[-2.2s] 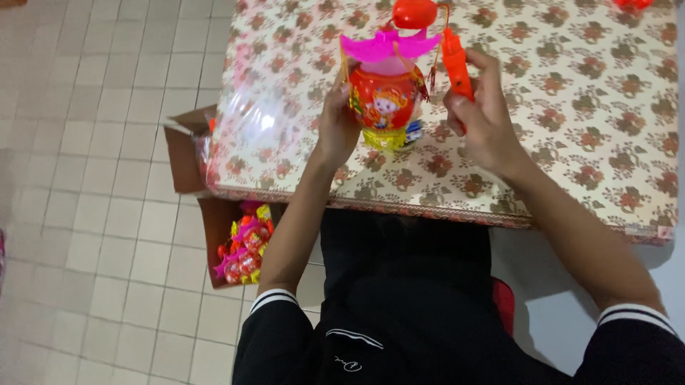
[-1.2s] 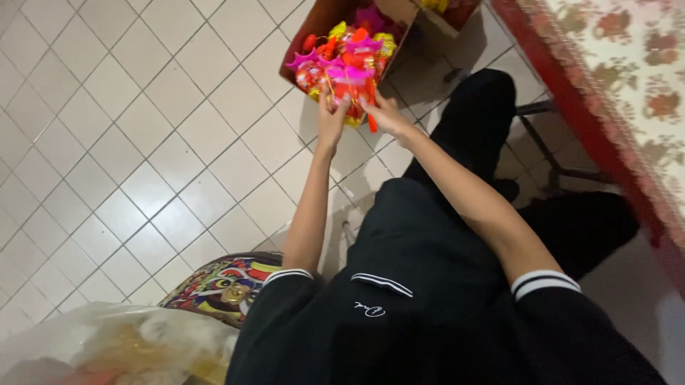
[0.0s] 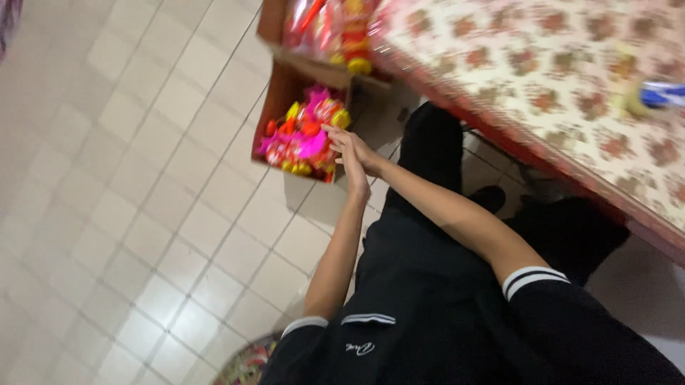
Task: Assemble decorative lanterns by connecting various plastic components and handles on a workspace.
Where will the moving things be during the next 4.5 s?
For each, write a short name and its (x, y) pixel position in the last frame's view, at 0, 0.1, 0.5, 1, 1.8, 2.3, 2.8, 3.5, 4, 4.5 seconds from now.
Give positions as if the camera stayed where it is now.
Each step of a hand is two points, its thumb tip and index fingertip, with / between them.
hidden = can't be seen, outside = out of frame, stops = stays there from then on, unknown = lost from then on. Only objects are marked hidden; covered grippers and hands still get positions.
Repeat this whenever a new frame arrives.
red lantern with pink roof and orange handle: hidden hidden hidden hidden (419, 42) (451, 112) (403, 156) (405, 150) (401, 148) (407, 142)
red lantern with pink roof and orange handle: hidden hidden hidden hidden hidden hidden hidden outside (528, 8) (493, 58)
left hand: (339, 156)/(332, 136) (350, 166)/(341, 155) (317, 331)/(302, 221) (399, 165)/(393, 146) (384, 149)/(395, 134) (299, 160)/(313, 152) (361, 163)/(349, 119) (392, 186)/(379, 126) (391, 184)/(374, 127) (386, 188)/(378, 132)
right hand: (328, 129)/(325, 113) (320, 144)/(317, 124) (339, 348)/(323, 257) (474, 169)/(465, 169) (478, 148)/(470, 147) (503, 142)/(504, 143) (456, 195)/(441, 169) (546, 105)/(565, 65) (554, 102)/(551, 88) (544, 124)/(567, 99)

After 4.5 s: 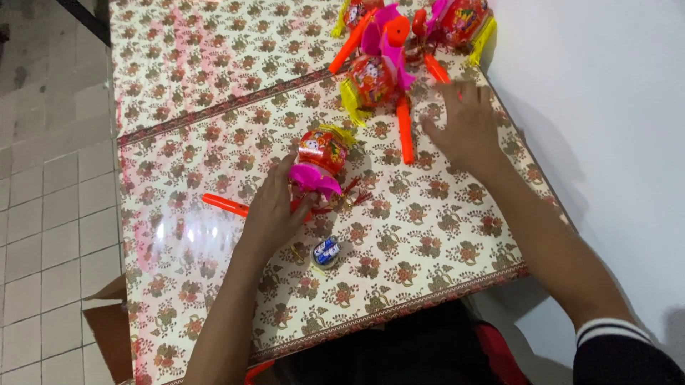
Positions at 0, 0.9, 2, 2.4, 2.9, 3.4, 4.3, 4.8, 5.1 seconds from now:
red lantern with pink roof and orange handle: (321, 157) (320, 158) (328, 165) (337, 156) (371, 130) (381, 123) (376, 126) stops
red lantern with pink roof and orange handle: (374, 79) (370, 82) (431, 185) (440, 166) (437, 157) stops
red lantern with pink roof and orange handle: (363, 13) (363, 13) (319, 98) stops
red lantern with pink roof and orange handle: (461, 20) (409, 65) stops
left hand: (315, 198)/(295, 154) (314, 198)/(299, 157) (305, 197)/(278, 176) (275, 196)/(271, 206) (308, 220)/(303, 198) (332, 207)/(326, 193) (331, 198)/(321, 187) stops
right hand: (423, 121)/(435, 99) (358, 106)/(364, 60) (429, 222)/(410, 185) (401, 194)/(384, 159) (351, 191)/(337, 177) (338, 197)/(341, 184) (337, 197)/(340, 187) (336, 192)/(341, 190) (335, 191)/(339, 189)

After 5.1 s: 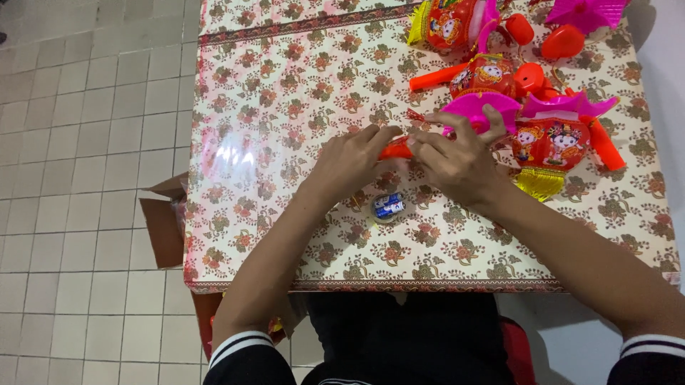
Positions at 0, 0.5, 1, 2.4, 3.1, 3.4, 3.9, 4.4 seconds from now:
left hand: (400, 160)/(397, 137) (400, 161)/(397, 138) (398, 152)/(395, 138) (388, 155)/(387, 134) (399, 164)/(399, 148) (399, 160)/(399, 147) (391, 151)/(381, 133) (390, 155)/(381, 139)
right hand: (411, 149)/(417, 148) (412, 145)/(415, 143) (411, 144)/(418, 146) (415, 145)/(428, 131) (407, 154)/(409, 144) (408, 159)/(410, 147) (407, 154)/(412, 132) (406, 153)/(414, 134)

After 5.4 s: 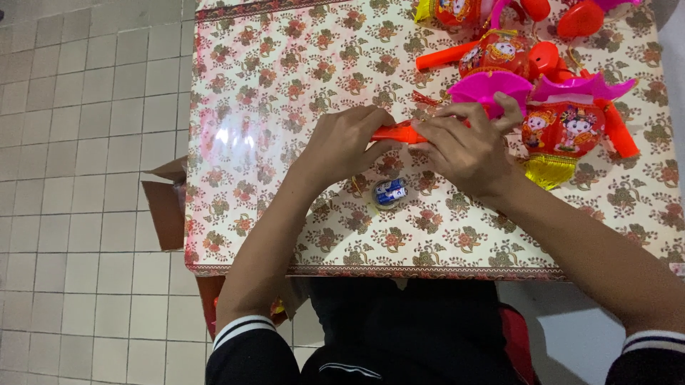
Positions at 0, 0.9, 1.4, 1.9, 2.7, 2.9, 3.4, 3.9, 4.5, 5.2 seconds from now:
red lantern with pink roof and orange handle: (497, 61) (460, 76) (442, 76) (397, 94) (375, 70) (381, 72) (391, 86) (401, 97) (374, 81) (373, 87)
left hand: (396, 146)/(391, 129) (340, 80)/(339, 64) (374, 99)/(368, 86) (399, 123)/(365, 81) (348, 88)/(341, 63) (380, 109)/(351, 69) (381, 116)/(350, 75) (407, 134)/(364, 79) (354, 110)/(333, 71) (335, 105)/(333, 69)
right hand: (410, 147)/(415, 128) (468, 98)/(466, 74) (435, 108)/(462, 58) (424, 139)/(442, 102) (407, 155)/(413, 162) (409, 145)/(408, 138) (421, 147)/(419, 149) (425, 143)/(419, 123) (406, 171)/(407, 176) (408, 169)/(408, 164)

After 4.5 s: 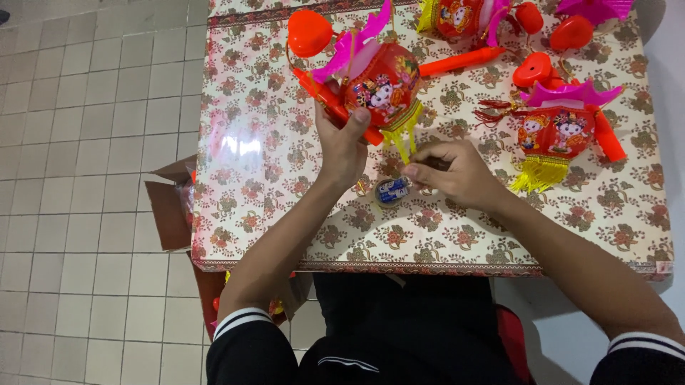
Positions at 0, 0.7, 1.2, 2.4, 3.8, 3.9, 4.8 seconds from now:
red lantern with pink roof and orange handle: (380, 83) (379, 89) (412, 106) (391, 89) (402, 123) (401, 125) (340, 172)
left hand: (360, 111)/(340, 74) (341, 106)/(339, 73) (382, 133)/(368, 86) (379, 121)/(350, 77) (313, 97)/(326, 66) (328, 117)/(323, 71) (278, 159)/(300, 144)
right hand: (409, 171)/(410, 176) (411, 170)/(411, 165) (424, 146)/(416, 121) (416, 165)/(407, 156) (402, 143)/(424, 81) (403, 145)/(423, 83) (350, 193)/(357, 123)

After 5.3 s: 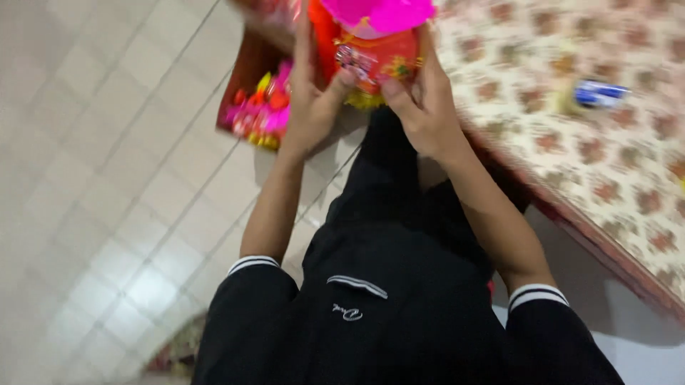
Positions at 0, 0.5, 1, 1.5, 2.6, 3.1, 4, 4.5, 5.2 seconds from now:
red lantern with pink roof and orange handle: (375, 51) (335, 39) (345, 50) (343, 72) (246, 229) (246, 229) hidden hidden hidden
red lantern with pink roof and orange handle: (602, 109) (602, 109) (602, 109) (602, 109) (602, 109) (520, 117) (519, 94) (529, 86) (543, 57)
left hand: (350, 75)/(307, 10) (332, 54)/(308, 22) (337, 59)/(314, 46) (327, 78)/(315, 76) (310, 139)/(297, 129) (310, 158)/(302, 151) (419, 102)/(411, 92) (424, 120)/(420, 106) (436, 116)/(441, 103)
right hand: (383, 79)/(398, 20) (345, 59)/(352, 39) (355, 71)/(362, 48) (351, 88)/(349, 71) (555, 94)/(553, 80) (491, 131)/(536, 79) (544, 93)/(525, 41) (521, 99)/(521, 40) (452, 116)/(457, 101)

